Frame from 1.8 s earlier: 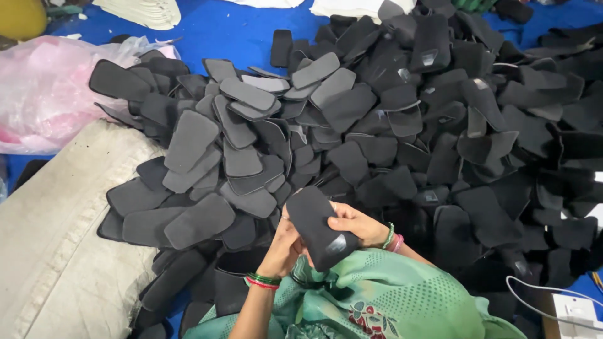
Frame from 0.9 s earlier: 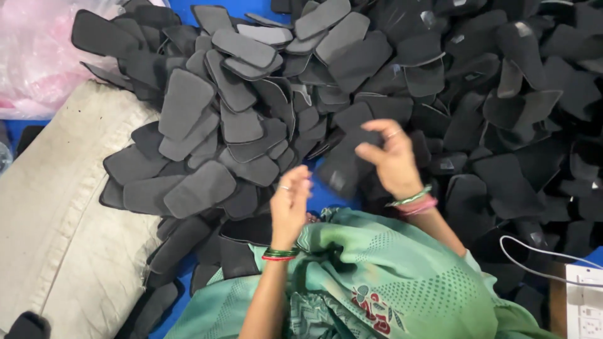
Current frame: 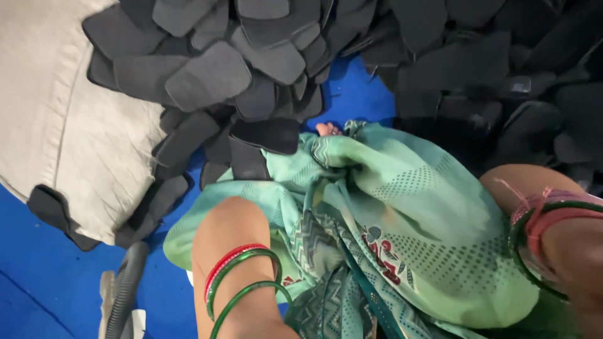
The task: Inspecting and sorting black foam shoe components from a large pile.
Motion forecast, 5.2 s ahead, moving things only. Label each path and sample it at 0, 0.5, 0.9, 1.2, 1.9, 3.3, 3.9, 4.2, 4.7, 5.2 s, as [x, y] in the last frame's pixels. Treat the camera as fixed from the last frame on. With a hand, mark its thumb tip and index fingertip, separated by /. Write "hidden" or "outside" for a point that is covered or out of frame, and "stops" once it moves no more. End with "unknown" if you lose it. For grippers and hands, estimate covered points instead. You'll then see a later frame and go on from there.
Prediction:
black foam shoe tongue with grey lining: [280, 28] [280, 28] [280, 28] [302, 48] [357, 105] [365, 125] [364, 128] [365, 126] [389, 103] [390, 132]
left hand: [263, 136]/[253, 128] [209, 145]/[202, 138] [264, 69]/[262, 61] [314, 50]/[314, 31] [351, 112]/[362, 104] [353, 123]/[353, 110] [361, 127]/[364, 122] [356, 96]/[359, 93] [365, 71]/[369, 65] [367, 48]/[399, 48]

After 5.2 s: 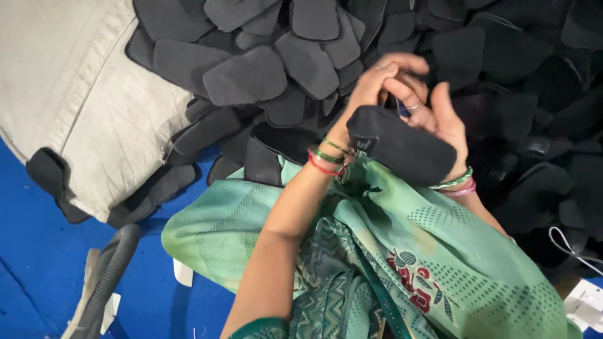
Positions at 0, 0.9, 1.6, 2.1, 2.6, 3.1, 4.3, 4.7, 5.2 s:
black foam shoe tongue with grey lining: [400, 144] [414, 89] [397, 122] [403, 121] [398, 138] [402, 95] [384, 106] [402, 99] [416, 132]
left hand: [392, 63]/[420, 69] [388, 48]/[384, 48] [401, 85]/[385, 99] [395, 99]/[397, 72] [390, 106]/[399, 77] [343, 74]/[367, 86] [344, 95]/[365, 121] [362, 114]/[365, 96] [372, 127]/[374, 93]
right hand: [450, 86]/[391, 90] [380, 116]/[384, 100] [408, 124]/[379, 161] [409, 146]/[406, 180] [378, 165]/[392, 201] [412, 105]/[393, 90] [403, 108]/[388, 117] [414, 119]/[426, 79] [434, 137]/[447, 119]

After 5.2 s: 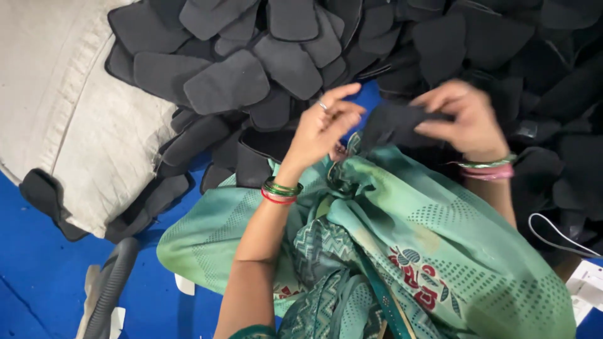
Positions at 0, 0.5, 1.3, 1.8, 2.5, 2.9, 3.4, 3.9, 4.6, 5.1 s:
black foam shoe tongue with grey lining: [324, 43] [345, 33] [358, 123] [359, 126] [351, 121] [345, 128] [339, 185] [351, 131] [342, 144] [352, 167]
left hand: [357, 125]/[357, 89] [347, 61]/[346, 50] [339, 136]/[346, 128] [347, 123]/[351, 114] [343, 131]/[347, 124] [344, 96]/[350, 93] [326, 163]/[315, 133] [319, 52]/[334, 81] [362, 82]/[355, 83] [400, 106]/[391, 110]
right hand: [421, 130]/[433, 111] [442, 90]/[461, 70] [361, 145]/[363, 124] [362, 122]/[370, 109] [369, 116]/[368, 105] [358, 131]/[345, 114] [414, 126]/[359, 132] [401, 127]/[387, 97] [344, 184]/[324, 168] [349, 221]/[322, 213]

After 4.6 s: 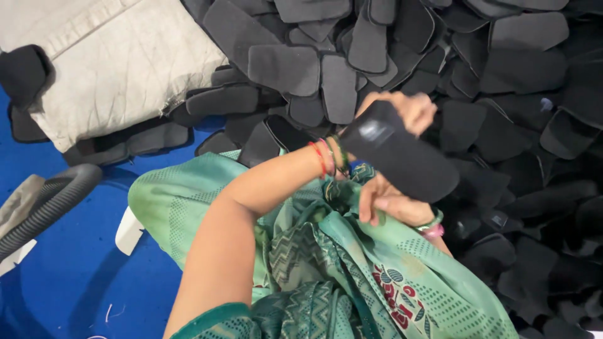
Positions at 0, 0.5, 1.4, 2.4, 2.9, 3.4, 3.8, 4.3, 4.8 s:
black foam shoe tongue with grey lining: [399, 153] [402, 175] [436, 140] hidden hidden hidden hidden hidden hidden
black foam shoe tongue with grey lining: hidden hidden hidden hidden [370, 38] [371, 163] [364, 164] [358, 164] [357, 164]
left hand: [435, 111]/[424, 110] [453, 143]/[439, 145] [395, 170]/[407, 185] [384, 130]/[391, 117] [383, 56]/[387, 44] [352, 179]/[360, 173] [351, 160]/[359, 153] [350, 167]/[356, 159] [349, 156]/[362, 140]
right hand: [387, 189]/[366, 170] [384, 221]/[361, 206] [456, 135]/[437, 117] outside [445, 141]/[448, 135] [398, 155]/[399, 145] [362, 176]/[372, 158] [369, 168]/[373, 153] [366, 166]/[375, 152]

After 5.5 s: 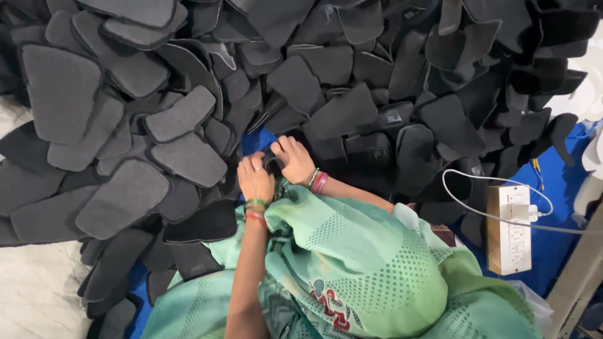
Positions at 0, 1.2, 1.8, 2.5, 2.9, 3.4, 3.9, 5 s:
black foam shoe tongue with grey lining: [273, 164] [256, 163] [281, 170] [270, 196] [247, 164] [265, 152] [274, 153] [266, 151]
left hand: [270, 173]/[261, 155] [237, 156]/[252, 132] [244, 125]/[247, 135] [260, 144]/[247, 130] [216, 120]/[223, 124] [250, 129]/[248, 136] [268, 139]/[266, 139] [186, 155]/[223, 169]
right hand: [278, 159]/[273, 147] [272, 151]/[243, 140] [296, 123]/[247, 138] [290, 137]/[251, 157] [249, 175]/[234, 156] [264, 168]/[271, 204] [278, 165]/[292, 209] [276, 148]/[265, 179]

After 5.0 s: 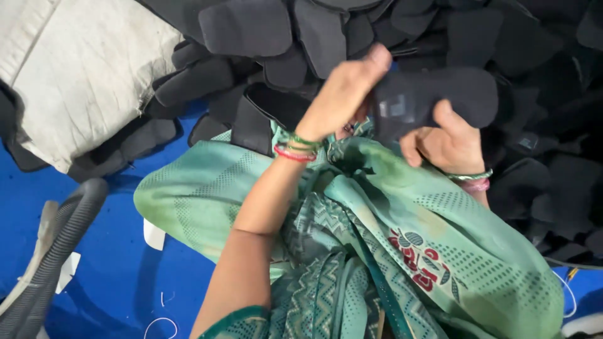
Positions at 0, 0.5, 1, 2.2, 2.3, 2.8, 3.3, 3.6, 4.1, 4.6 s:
black foam shoe tongue with grey lining: [434, 102] [447, 96] [419, 120] hidden hidden hidden hidden hidden hidden hidden
black foam shoe tongue with grey lining: [346, 2] [346, 2] [346, 2] [370, 115] [371, 118] [369, 116] [369, 119] [372, 117] [367, 120] [372, 106]
left hand: [366, 54]/[380, 92] [372, 59]/[398, 80] [377, 159]/[357, 158] [357, 118]/[368, 108] [358, 122]/[371, 113] [361, 116]/[366, 106] [360, 114]/[367, 95] [365, 112]/[373, 100] [368, 128]/[368, 100] [360, 107]/[367, 93]
right hand: [448, 106]/[406, 127] [465, 114]/[429, 85] [436, 112]/[423, 102] [369, 145]/[368, 119] [372, 150]/[368, 118] [365, 134]/[371, 115] [370, 126]/[379, 112] [377, 120]/[385, 105] [381, 124]/[384, 106] [379, 115]/[392, 97]

